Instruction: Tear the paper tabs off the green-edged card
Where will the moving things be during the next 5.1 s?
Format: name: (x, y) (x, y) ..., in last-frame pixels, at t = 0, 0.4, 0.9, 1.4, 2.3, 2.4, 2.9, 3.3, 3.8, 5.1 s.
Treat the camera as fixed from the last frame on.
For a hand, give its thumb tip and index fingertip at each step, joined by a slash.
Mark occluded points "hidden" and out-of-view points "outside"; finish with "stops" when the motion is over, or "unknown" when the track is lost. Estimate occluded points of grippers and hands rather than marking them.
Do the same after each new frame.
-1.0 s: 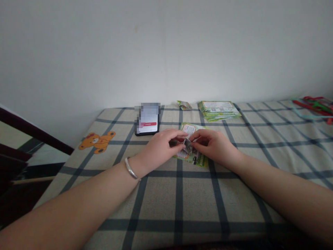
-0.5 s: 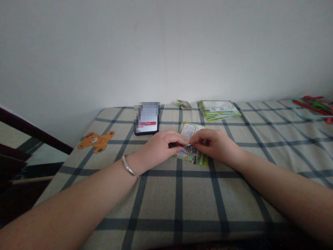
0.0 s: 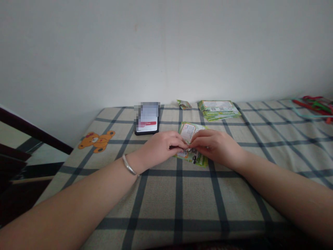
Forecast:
small folded green-edged paper: (188, 149) (186, 150) (186, 150) (186, 150) (189, 149) (189, 148) (188, 148) (187, 146) (186, 144) (188, 142)
left hand: (183, 151)/(189, 149) (181, 150)/(186, 151) (180, 150)/(186, 152) (180, 151)/(186, 152) (180, 156)/(189, 156) (179, 156)/(188, 156) (177, 154)/(188, 157) (177, 151)/(184, 153) (185, 146)/(185, 138) (186, 144)/(186, 143)
right hand: (196, 147)/(190, 148) (195, 152)/(186, 153) (193, 155)/(187, 157) (193, 158)/(187, 158) (193, 149)/(188, 148) (193, 149)/(187, 148) (192, 149)/(187, 147) (189, 151)/(188, 143) (189, 151)/(188, 142) (192, 144)/(189, 144)

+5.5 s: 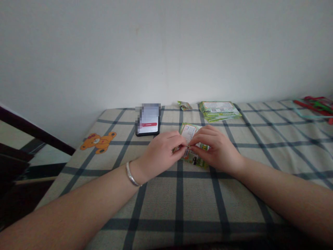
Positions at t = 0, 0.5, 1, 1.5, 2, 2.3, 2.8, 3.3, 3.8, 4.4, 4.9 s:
small folded green-edged paper: (188, 147) (188, 146) (189, 147) (189, 149) (190, 146) (189, 145) (188, 144) (188, 141) (187, 139) (188, 141) (187, 143)
left hand: (185, 147)/(185, 150) (186, 146)/(187, 147) (185, 148)/(186, 148) (187, 148)/(185, 150) (185, 148)/(186, 149) (184, 146)/(185, 147) (187, 148)/(185, 148) (185, 145)/(184, 146) (178, 142)/(180, 140) (179, 140)/(181, 138) (184, 146)/(183, 140)
right hand: (192, 147)/(190, 148) (192, 147)/(191, 147) (194, 148)/(190, 149) (192, 150)/(191, 151) (195, 149)/(194, 150) (195, 148)/(193, 149) (192, 150)/(190, 150) (194, 145)/(194, 147) (197, 142)/(198, 140) (199, 140)/(200, 138) (192, 145)/(190, 142)

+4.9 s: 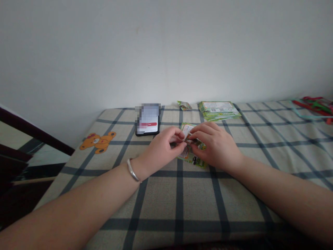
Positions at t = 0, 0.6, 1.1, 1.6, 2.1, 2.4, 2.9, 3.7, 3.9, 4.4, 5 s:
left hand: (185, 145)/(184, 139) (182, 141)/(187, 139) (182, 143)/(189, 141) (183, 145)/(187, 143) (182, 146)/(182, 148) (183, 147)/(181, 148) (182, 147)/(180, 147) (187, 147)/(185, 150) (187, 147)/(185, 150) (186, 148)/(183, 151) (186, 148)/(182, 149)
right hand: (192, 144)/(190, 141) (192, 144)/(191, 144) (192, 146)/(188, 144) (190, 146)/(189, 145) (192, 148)/(193, 145) (193, 148)/(197, 145) (198, 142)/(201, 145) (197, 143)/(198, 145) (197, 144)/(197, 146) (192, 146)/(192, 146) (191, 146)/(193, 148)

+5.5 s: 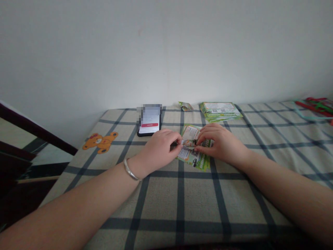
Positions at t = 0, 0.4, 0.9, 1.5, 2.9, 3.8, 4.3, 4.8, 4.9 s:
left hand: (179, 145)/(179, 145) (184, 149)/(181, 147) (183, 147)/(178, 147) (184, 148)/(176, 147) (178, 145)/(176, 146) (180, 157)/(182, 156) (178, 156)/(181, 156) (173, 155)/(175, 157) (172, 154)/(175, 157)
right hand: (195, 149)/(198, 146) (194, 148)/(197, 148) (192, 146)/(199, 148) (189, 147)/(199, 147) (196, 142)/(199, 142) (195, 153)/(190, 154) (199, 153)/(194, 155) (205, 151)/(198, 155) (205, 151)/(199, 155)

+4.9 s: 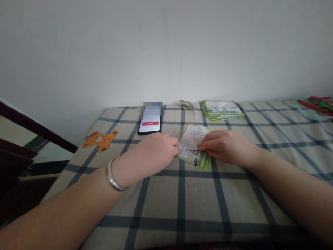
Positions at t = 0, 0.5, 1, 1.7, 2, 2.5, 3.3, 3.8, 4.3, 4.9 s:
small folded green-edged paper: (188, 147) (192, 145) (192, 145) (192, 127) (185, 117) (173, 103) stops
green-edged printed paper sheet: (194, 144) (194, 144) (194, 144) (194, 144) (194, 144) (194, 144) (190, 143) (189, 143) (190, 142) (189, 138)
left hand: (173, 153)/(176, 156) (184, 152)/(188, 144) (181, 150)/(183, 146) (181, 149)/(185, 144) (184, 164)/(193, 147) (184, 156)/(190, 146) (178, 161)/(188, 144) (177, 167)/(186, 147) (181, 154)/(178, 153) (186, 149)/(182, 150)
right hand: (207, 149)/(201, 154) (202, 143)/(199, 142) (202, 147)/(201, 147) (205, 131)/(202, 132) (196, 121)/(195, 122) (181, 106)/(182, 108) (195, 139)/(188, 133) (197, 167)/(186, 137) (201, 171)/(185, 140) (203, 156)/(197, 155)

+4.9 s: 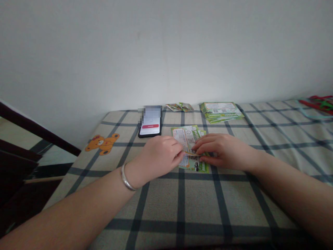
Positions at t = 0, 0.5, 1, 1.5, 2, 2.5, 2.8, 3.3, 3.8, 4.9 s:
green-edged printed paper sheet: (186, 142) (190, 153) (191, 153) (190, 149) (191, 148) (188, 147) (187, 147) (187, 148) (187, 148) (189, 150)
left hand: (184, 153)/(180, 154) (180, 151)/(185, 143) (185, 151)/(187, 141) (186, 153)/(190, 142) (185, 153)/(190, 146) (182, 150)/(180, 137) (172, 148)/(176, 142) (173, 146)/(176, 142) (179, 150)/(176, 144) (179, 143)/(180, 141)
right hand: (200, 160)/(194, 158) (207, 163)/(204, 168) (201, 155)/(199, 156) (196, 143)/(197, 145) (197, 142)/(195, 137) (194, 144)/(193, 137) (193, 145)/(192, 137) (193, 146)/(192, 138) (191, 147)/(192, 137) (192, 144)/(192, 143)

